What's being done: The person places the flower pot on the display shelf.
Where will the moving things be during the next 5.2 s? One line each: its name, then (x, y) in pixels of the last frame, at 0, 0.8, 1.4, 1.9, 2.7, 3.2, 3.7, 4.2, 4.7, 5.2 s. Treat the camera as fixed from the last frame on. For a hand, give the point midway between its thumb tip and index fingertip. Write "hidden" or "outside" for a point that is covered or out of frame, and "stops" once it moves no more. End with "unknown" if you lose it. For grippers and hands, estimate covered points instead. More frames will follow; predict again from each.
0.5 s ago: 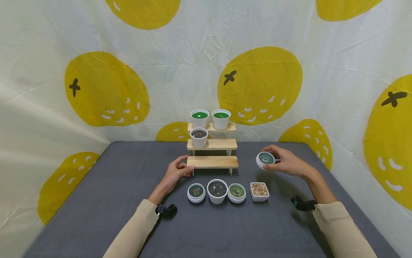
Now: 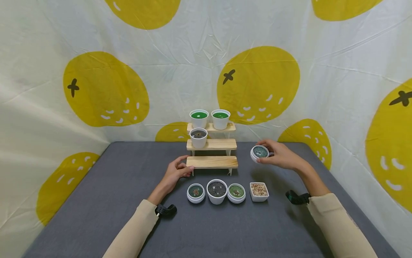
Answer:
small round white pot with blue-gray filling: (259, 153) (247, 144) (239, 141) (232, 140) (220, 139) (216, 139) stops
right hand: (261, 154) (247, 144) (239, 140) (233, 139) (222, 139) (217, 139) (214, 138) (216, 137) (216, 139) (221, 140)

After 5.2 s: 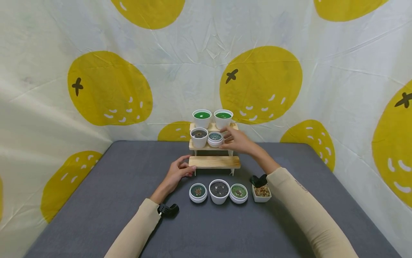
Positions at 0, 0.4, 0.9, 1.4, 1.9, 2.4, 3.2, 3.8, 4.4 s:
square white pot with tan pebbles: (261, 193) (261, 193) (261, 193) (261, 193) (261, 193) (261, 193) (260, 188) (259, 188) (259, 184)
right hand: (223, 140) (235, 148) (248, 166) (253, 180) (256, 185) (257, 191) (259, 190) (260, 190) (259, 185)

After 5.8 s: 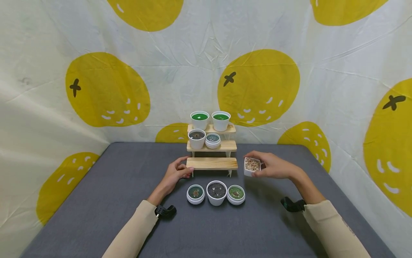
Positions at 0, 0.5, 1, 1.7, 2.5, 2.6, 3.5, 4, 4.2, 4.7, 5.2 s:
square white pot with tan pebbles: (252, 166) (246, 158) (239, 150) (232, 142) (230, 141) stops
right hand: (252, 166) (246, 157) (239, 149) (234, 142) (232, 140) (231, 139) (232, 139) (232, 138) (232, 138) (232, 138) (237, 140)

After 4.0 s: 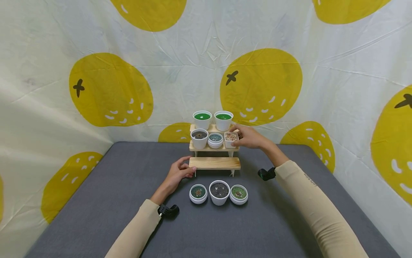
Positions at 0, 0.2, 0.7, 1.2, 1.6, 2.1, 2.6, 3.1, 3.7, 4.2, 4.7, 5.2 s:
right hand: (235, 138) (235, 138) (235, 138) (240, 139) (245, 151) (241, 177) (242, 190) (243, 197) (242, 197) (241, 197) (241, 195) (241, 192)

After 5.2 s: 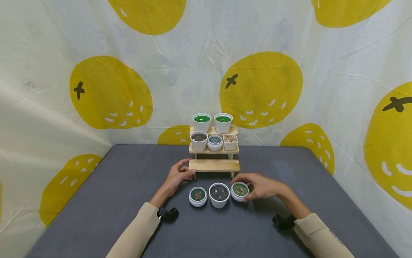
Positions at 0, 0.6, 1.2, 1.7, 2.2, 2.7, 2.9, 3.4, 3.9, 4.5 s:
small round white pot with light green filling: (239, 191) (239, 186) (237, 178) (229, 166) (216, 158) (207, 158) (204, 159) (201, 161) stops
right hand: (241, 193) (240, 188) (238, 179) (229, 167) (216, 159) (207, 160) (205, 161) stops

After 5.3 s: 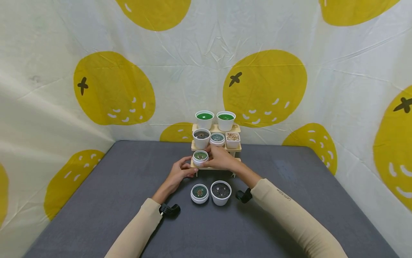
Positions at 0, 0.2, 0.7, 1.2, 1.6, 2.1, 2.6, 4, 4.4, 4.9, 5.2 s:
large round white pot with dark gray filling: (221, 193) (221, 193) (221, 193) (221, 193) (221, 193) (221, 193) (221, 193) (223, 189) (223, 187) stops
right hand: (206, 159) (207, 159) (215, 164) (223, 171) (223, 179) (221, 185) (221, 191) (223, 191) (224, 188) stops

